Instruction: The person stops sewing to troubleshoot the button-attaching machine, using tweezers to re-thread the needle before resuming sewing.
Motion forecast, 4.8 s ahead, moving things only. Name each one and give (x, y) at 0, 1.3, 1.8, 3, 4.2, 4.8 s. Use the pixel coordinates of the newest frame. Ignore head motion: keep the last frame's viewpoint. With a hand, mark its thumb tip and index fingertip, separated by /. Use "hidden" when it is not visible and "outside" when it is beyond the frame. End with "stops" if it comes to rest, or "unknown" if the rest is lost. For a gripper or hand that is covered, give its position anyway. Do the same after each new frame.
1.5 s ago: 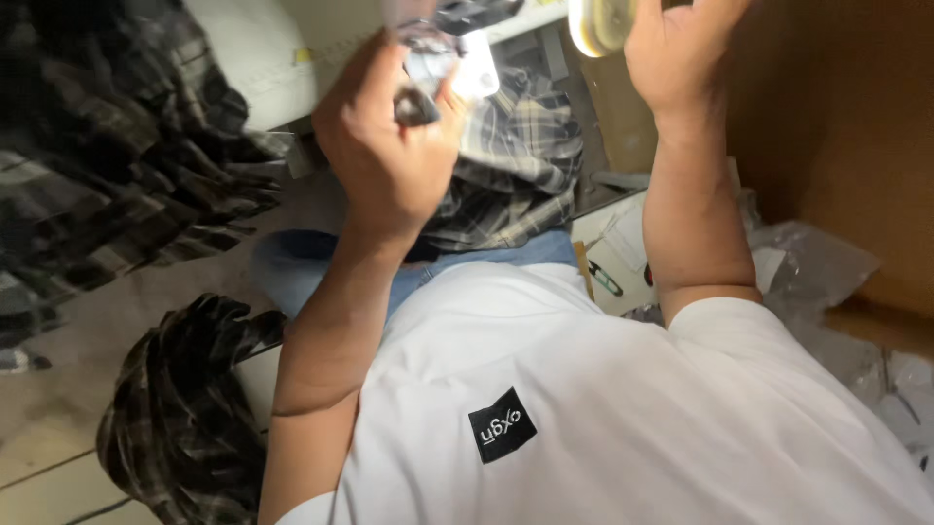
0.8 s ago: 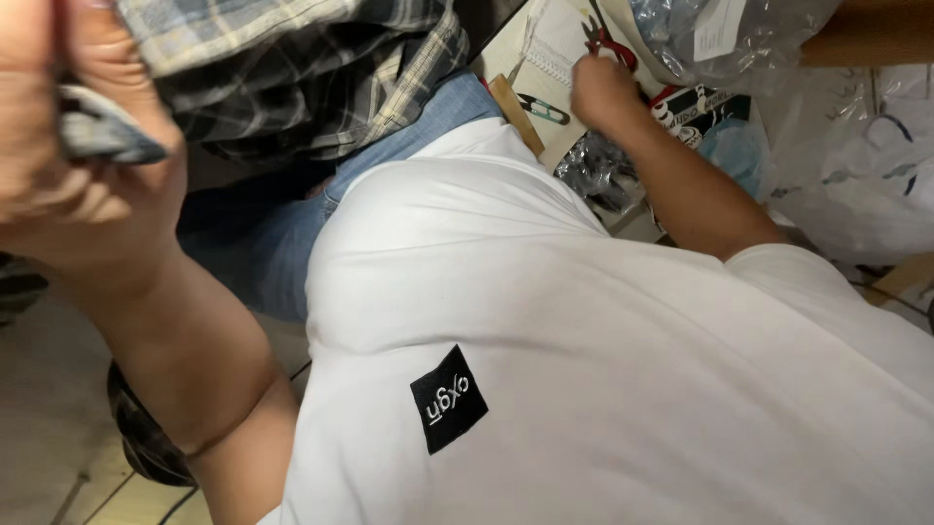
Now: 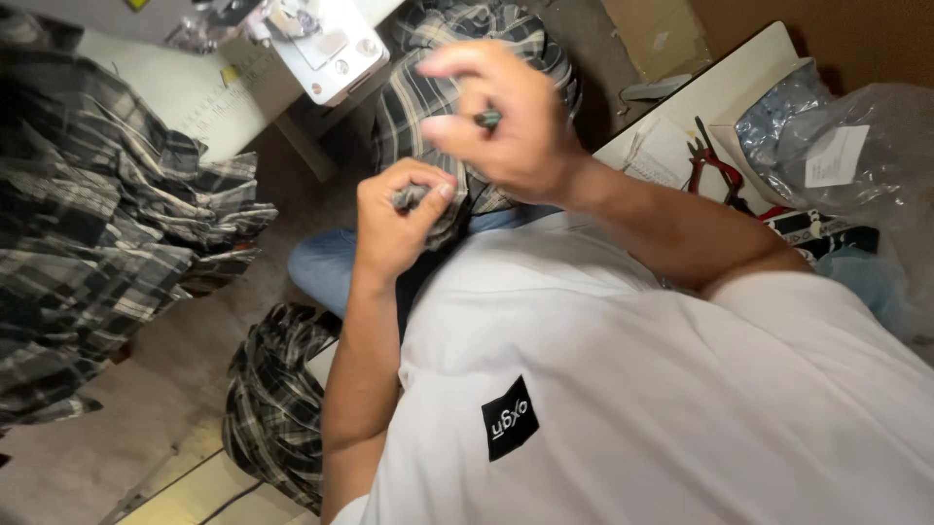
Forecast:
green-handled thread snips: (487, 118) (415, 137) (416, 137) (450, 140) (435, 89) (390, 126)
gray plaid flannel shirt: (445, 109) (462, 60) (464, 57) (381, 113) (414, 168) (416, 194)
left hand: (448, 195)/(446, 200) (367, 119)/(363, 111) (365, 123)/(361, 113) (310, 70)/(301, 61) (359, 126)/(353, 117) (376, 147)/(356, 134)
right hand: (440, 125)/(439, 97) (396, 120)/(415, 168) (383, 115)/(409, 149) (447, 125)/(446, 161) (376, 100)/(392, 105) (398, 130)/(400, 121)

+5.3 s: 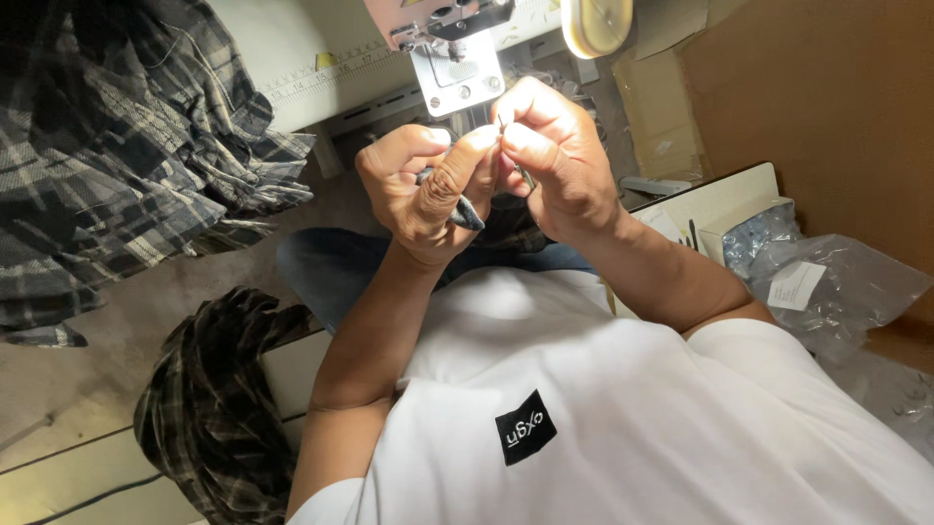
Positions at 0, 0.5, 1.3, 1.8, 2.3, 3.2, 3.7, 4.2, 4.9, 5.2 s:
green-handled thread snips: (517, 160) (539, 138) (526, 143) (524, 144) (523, 145) (515, 144) (511, 143) (512, 145) (565, 128) (546, 117)
gray plaid flannel shirt: (508, 216) (486, 188) (478, 186) (478, 187) (480, 189) (485, 182) (472, 188) (479, 190) (502, 172) (505, 190)
left hand: (494, 155)/(482, 146) (447, 78)/(441, 60) (442, 69)/(440, 57) (444, 73)/(442, 60) (441, 72)/(443, 60) (444, 76)/(437, 64) (446, 74)/(439, 66) (444, 75)/(439, 67) (452, 123)/(452, 109) (473, 139)/(476, 131)
right hand: (506, 143)/(505, 142) (544, 129)/(526, 136) (530, 132)/(516, 146) (527, 132)/(515, 147) (524, 132)/(512, 148) (520, 130)/(497, 139) (518, 131)/(498, 139) (515, 132)/(495, 140) (505, 127)/(509, 130) (481, 111)/(493, 136)

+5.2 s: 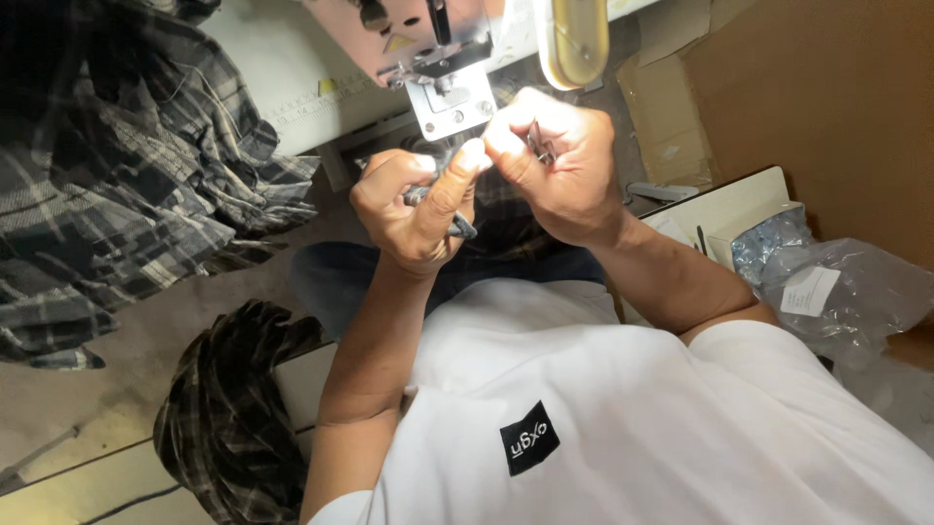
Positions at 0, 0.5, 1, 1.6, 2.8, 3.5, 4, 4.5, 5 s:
green-handled thread snips: (541, 144) (501, 167) (526, 170) (514, 169) (511, 167) stops
gray plaid flannel shirt: (504, 216) (510, 230) (498, 220) (486, 216) (482, 221) stops
left hand: (472, 167)/(473, 161) (476, 181)/(465, 165) (452, 147)/(443, 129) (437, 107)/(436, 94) (434, 107)/(439, 95) (442, 112)/(442, 106) stops
right hand: (478, 142)/(490, 164) (513, 172)/(507, 157) (518, 163)/(514, 165) (515, 167)/(503, 166) (512, 162)/(501, 166) (514, 158)/(493, 159) stops

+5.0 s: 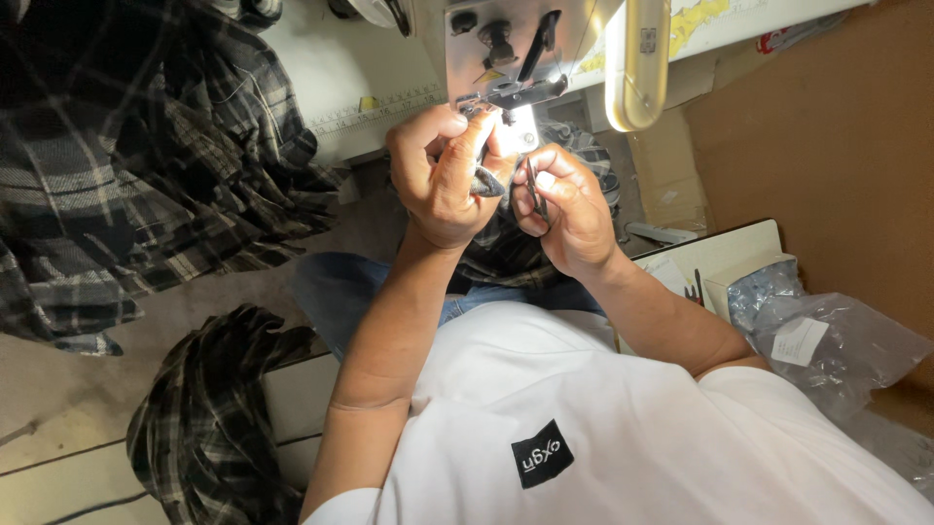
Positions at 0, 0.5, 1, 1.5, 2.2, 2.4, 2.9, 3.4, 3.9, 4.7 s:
green-handled thread snips: (534, 191) (532, 190) (532, 189) (533, 192) (576, 159) (594, 145) (594, 170) (581, 184) (570, 197) (558, 190)
gray plaid flannel shirt: (511, 245) (506, 249) (495, 249) (500, 251) (559, 215) (560, 227) (558, 242) (556, 255) (533, 238) (523, 236)
left hand: (487, 133)/(486, 127) (487, 134)/(487, 126) (492, 128)/(493, 117) (493, 129)/(493, 119) (488, 143)/(481, 129) (511, 170)/(497, 149) (524, 200)/(516, 183) (532, 206)/(527, 191) (496, 138)/(495, 121) (491, 131)/(490, 118)
right hand: (542, 182)/(520, 181) (541, 181)/(522, 181) (542, 182)/(525, 181) (543, 182)/(525, 182) (548, 117)/(564, 148) (533, 142)/(530, 146) (556, 177)/(554, 182) (555, 190)/(549, 194) (570, 190)/(549, 189) (560, 181)/(541, 184)

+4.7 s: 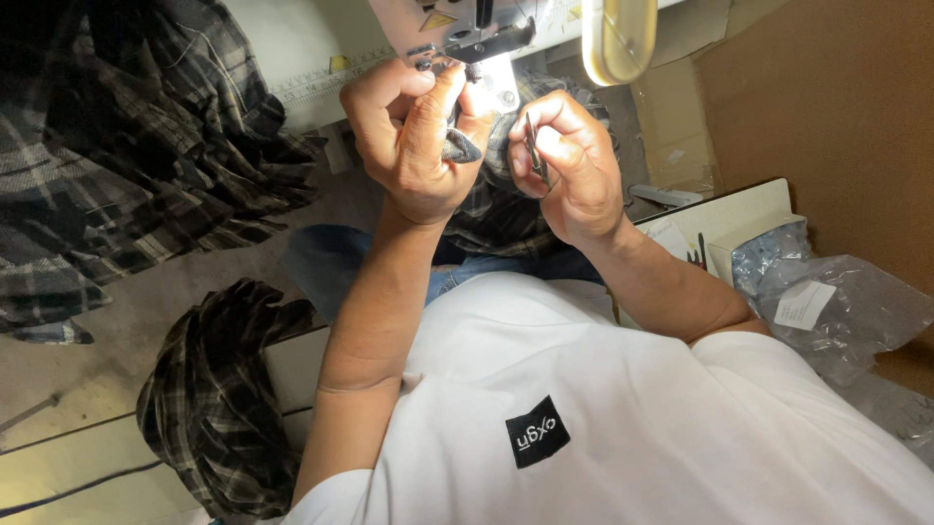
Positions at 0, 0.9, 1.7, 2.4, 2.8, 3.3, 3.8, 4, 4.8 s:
green-handled thread snips: (534, 152) (519, 75) (540, 52) (632, 230) (654, 272) (640, 277) stops
gray plaid flannel shirt: (496, 204) (524, 193) (525, 197) (501, 208) (531, 229) (500, 219) (474, 199) (499, 174) (502, 146)
left hand: (457, 86)/(454, 71) (452, 99)/(444, 74) (463, 111)/(435, 79) (408, 204)/(389, 175) (469, 250)/(469, 236) (445, 254)/(450, 234) (387, 211)/(386, 199) (397, 165)/(402, 160) (401, 99)/(407, 104)
right hand: (538, 142)/(520, 145) (488, 66)/(500, 89) (533, 48)/(528, 71) (606, 160)/(629, 172) (641, 282)/(659, 273) (514, 232)/(497, 214) (537, 219)/(548, 202) (590, 111)/(591, 123) (576, 35)/(560, 2)

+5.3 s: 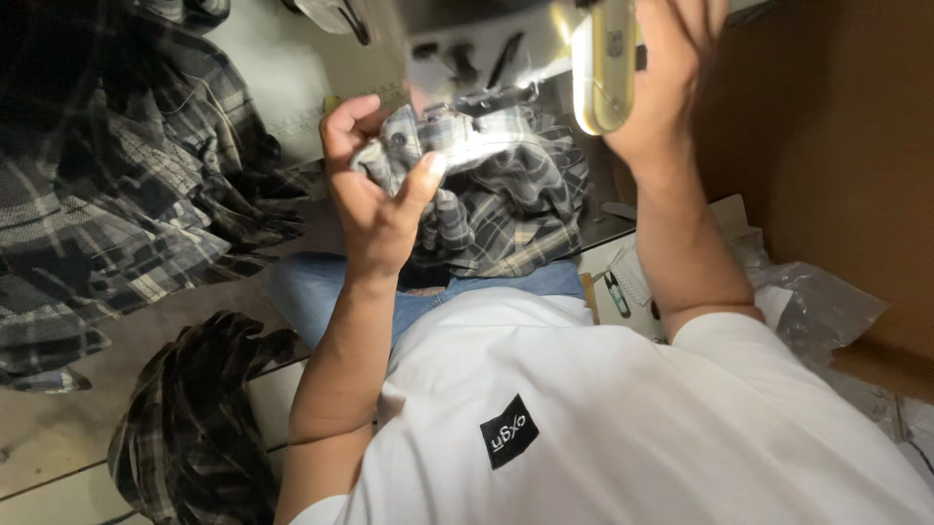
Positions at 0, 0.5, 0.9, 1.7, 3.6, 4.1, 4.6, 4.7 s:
gray plaid flannel shirt: (499, 190) (489, 205) (474, 245) (466, 231) (494, 194) (488, 212) (453, 236) (457, 228)
left hand: (431, 168)/(381, 117) (454, 148)/(411, 122) (460, 278)/(458, 274) (450, 284)/(447, 276) (393, 125)/(383, 98) (449, 196)/(446, 212) (446, 278)/(457, 282) (437, 270)/(448, 270)
right hand: (597, 47)/(609, 35) (629, 38)/(637, 77) (474, 132)/(472, 125) (458, 173)/(481, 134) (650, 16)/(664, 33) (517, 194)/(524, 183) (526, 120)/(512, 91) (460, 140)/(491, 94)

